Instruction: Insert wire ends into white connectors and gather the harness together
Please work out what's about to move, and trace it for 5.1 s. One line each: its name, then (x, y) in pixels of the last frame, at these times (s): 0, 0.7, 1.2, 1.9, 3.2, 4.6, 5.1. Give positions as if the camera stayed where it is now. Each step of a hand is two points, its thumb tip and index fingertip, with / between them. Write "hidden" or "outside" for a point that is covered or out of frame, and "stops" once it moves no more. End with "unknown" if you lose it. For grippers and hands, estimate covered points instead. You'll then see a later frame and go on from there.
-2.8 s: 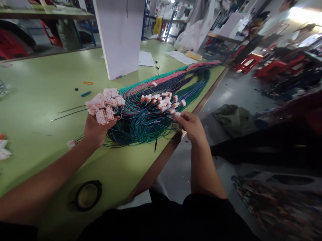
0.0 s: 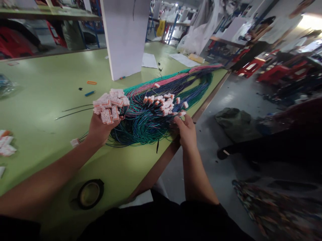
bunch of wires with white connectors: (111, 106) (111, 105) (111, 105) (111, 105) (112, 105) (126, 98) (125, 101)
small cluster of white wired connectors: (180, 114) (182, 122) (181, 120) (181, 120) (179, 110) hidden hidden
right hand: (174, 116)/(178, 113) (183, 119)/(180, 122) (181, 119)/(180, 115) (181, 119)/(176, 119) (182, 108)/(175, 113) (108, 106)/(107, 105) (97, 119)/(99, 106)

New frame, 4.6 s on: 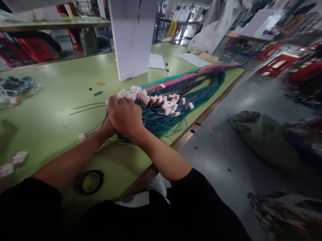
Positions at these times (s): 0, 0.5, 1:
right hand: (111, 105)/(111, 104) (101, 116)/(104, 104) (167, 116)/(165, 115)

